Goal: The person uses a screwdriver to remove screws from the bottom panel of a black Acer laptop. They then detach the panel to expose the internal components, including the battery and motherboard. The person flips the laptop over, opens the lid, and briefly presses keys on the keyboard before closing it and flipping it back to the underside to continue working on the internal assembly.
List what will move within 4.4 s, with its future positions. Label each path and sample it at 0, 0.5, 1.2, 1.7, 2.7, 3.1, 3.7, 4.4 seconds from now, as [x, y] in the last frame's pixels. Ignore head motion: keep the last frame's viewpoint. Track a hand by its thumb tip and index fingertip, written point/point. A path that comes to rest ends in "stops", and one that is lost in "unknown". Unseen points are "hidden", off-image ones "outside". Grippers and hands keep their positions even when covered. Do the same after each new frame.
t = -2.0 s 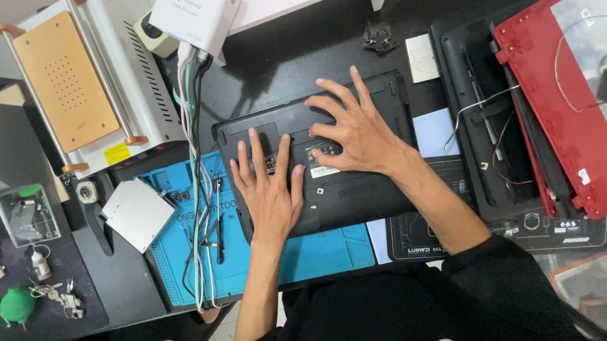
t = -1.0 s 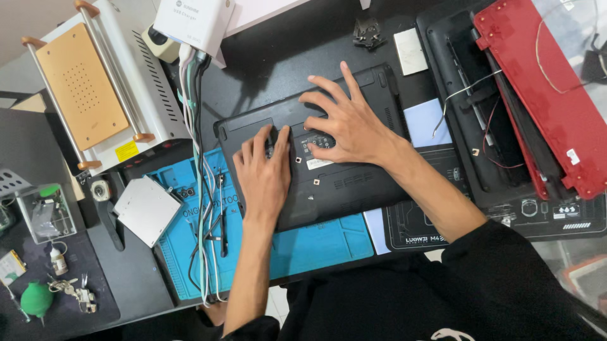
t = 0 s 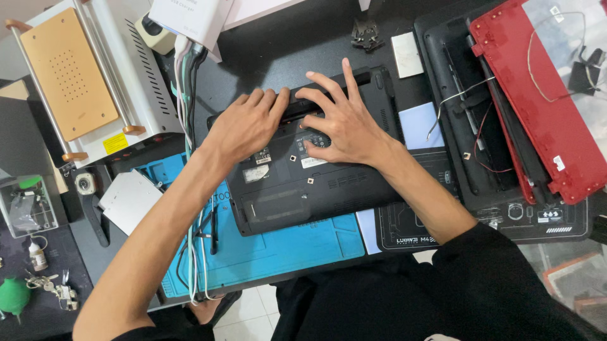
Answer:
long black laptop battery with blue label: [295, 98] [296, 87] [303, 67] [298, 52] [280, 62] stops
left hand: [274, 116]/[282, 85] [264, 91]/[267, 83] [269, 86]/[257, 70] [262, 55]/[260, 43] [264, 118]/[258, 99] [247, 170]/[233, 148] [247, 187]/[228, 166] [218, 226]/[206, 222]
right hand: [305, 145]/[311, 131] [320, 111]/[317, 98] [364, 69]/[367, 45] [359, 71]/[355, 57] [328, 106]/[324, 88] [321, 143]/[320, 115] [323, 131]/[322, 117] [319, 146]/[314, 121]

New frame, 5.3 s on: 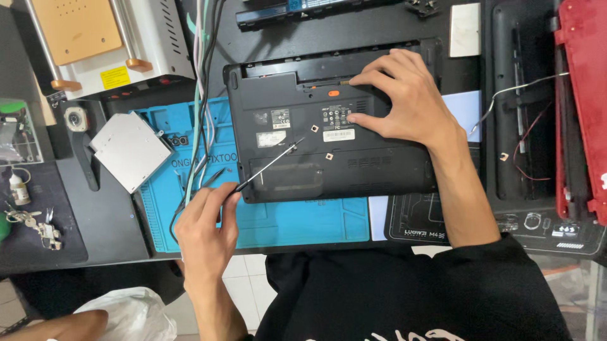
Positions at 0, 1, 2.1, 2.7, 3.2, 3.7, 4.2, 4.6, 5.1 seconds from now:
black-handled screwdriver: [256, 174] [222, 155] [231, 152] [284, 178] [296, 171] [329, 163] hidden hidden hidden
left hand: [235, 194]/[231, 187] [232, 174]/[245, 173] [237, 173]/[249, 169] [262, 197]/[262, 182] [261, 202]/[285, 172] [303, 199]/[306, 194] [313, 186]/[321, 177] [319, 182]/[313, 180] [322, 180]/[316, 180]

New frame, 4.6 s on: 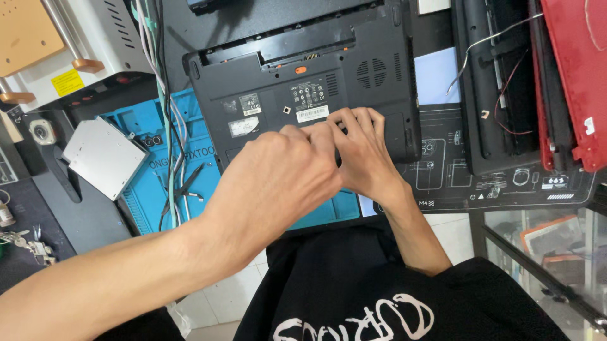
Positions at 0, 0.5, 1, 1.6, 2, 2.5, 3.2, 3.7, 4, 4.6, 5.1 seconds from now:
black-handled screwdriver: hidden hidden hidden hidden [253, 135] [245, 159] [259, 155] [264, 157] [265, 160] [262, 172] [171, 191]
left hand: [286, 164]/[278, 163] [287, 161]/[280, 162] [279, 158]/[272, 157] [274, 172]/[272, 166] [229, 146]/[210, 148] [221, 164]/[214, 161] [245, 166]/[238, 161] [251, 168]/[243, 165] [252, 171]/[244, 167] [248, 182]/[242, 177] [161, 203]/[151, 200]
right hand: [321, 161]/[320, 132] [318, 161]/[321, 133] [317, 159]/[318, 132] [320, 164]/[318, 128] [321, 147]/[319, 118] [310, 157]/[313, 129] [329, 141]/[315, 121] [329, 137]/[317, 121] [325, 141]/[317, 120] [317, 155]/[316, 142] [252, 187]/[233, 150]

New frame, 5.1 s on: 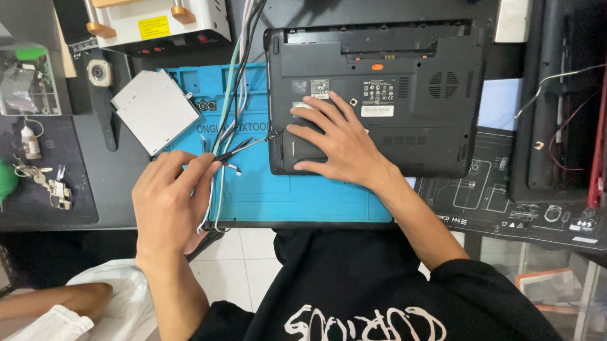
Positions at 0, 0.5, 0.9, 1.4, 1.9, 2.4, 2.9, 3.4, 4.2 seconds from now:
black-handled screwdriver: [230, 153] [237, 150] [267, 139] hidden hidden hidden [261, 136] [276, 132] [330, 120]
left hand: [218, 163]/[210, 158] [225, 164]/[223, 152] [244, 166]/[247, 158] [242, 158]/[256, 135] [256, 150]/[254, 135] [240, 155]/[252, 135] [248, 153]/[247, 144] [260, 148]/[242, 144] [307, 124]/[290, 121]
right hand: [298, 169]/[290, 129] [291, 167]/[284, 117] [290, 167]/[284, 116] [290, 166]/[283, 115] [291, 166]/[283, 115] [291, 167]/[283, 116] [289, 166]/[283, 116] [313, 146]/[308, 120] [365, 142]/[369, 105]

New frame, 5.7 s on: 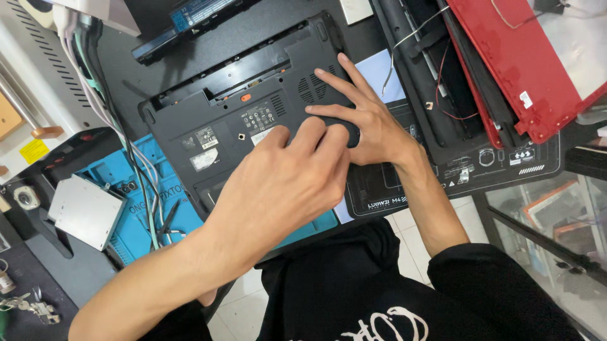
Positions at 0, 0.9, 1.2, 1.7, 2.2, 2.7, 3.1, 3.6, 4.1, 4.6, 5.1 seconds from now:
left hand: [309, 166]/[304, 160] [316, 153]/[313, 149] [318, 152]/[310, 147] [314, 153]/[309, 144] [316, 156]/[312, 143] [308, 161]/[303, 155] [308, 156]/[302, 154] [299, 156]/[297, 155] [285, 151]/[286, 139] [276, 137]/[279, 135] [279, 141]/[282, 138]
right hand: [331, 149]/[309, 113] [325, 138]/[319, 118] [326, 138]/[320, 116] [326, 142]/[324, 119] [327, 142]/[319, 116] [327, 147]/[326, 123] [329, 144]/[323, 120] [331, 141]/[326, 125] [330, 146]/[326, 129] [332, 123]/[333, 116] [333, 152]/[346, 86]

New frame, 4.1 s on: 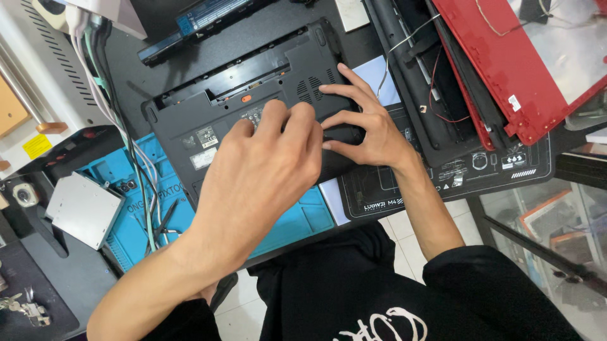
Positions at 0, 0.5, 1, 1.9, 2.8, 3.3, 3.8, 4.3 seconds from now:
black-handled screwdriver: hidden [322, 118] [318, 125] [330, 140] [216, 132] [225, 137] [185, 173] [184, 203]
left hand: [286, 148]/[287, 135] [279, 133]/[281, 131] [281, 138]/[284, 134] [300, 161]/[303, 151] [199, 140]/[202, 140] [204, 143]/[209, 144] [175, 188]/[180, 186] [190, 225]/[187, 225]
right hand: [330, 147]/[326, 131] [332, 126]/[333, 118] [333, 154]/[346, 90] [341, 171]/[362, 118] [331, 155]/[361, 102] [315, 134]/[327, 80] [301, 128]/[298, 82] [230, 132]/[228, 106]

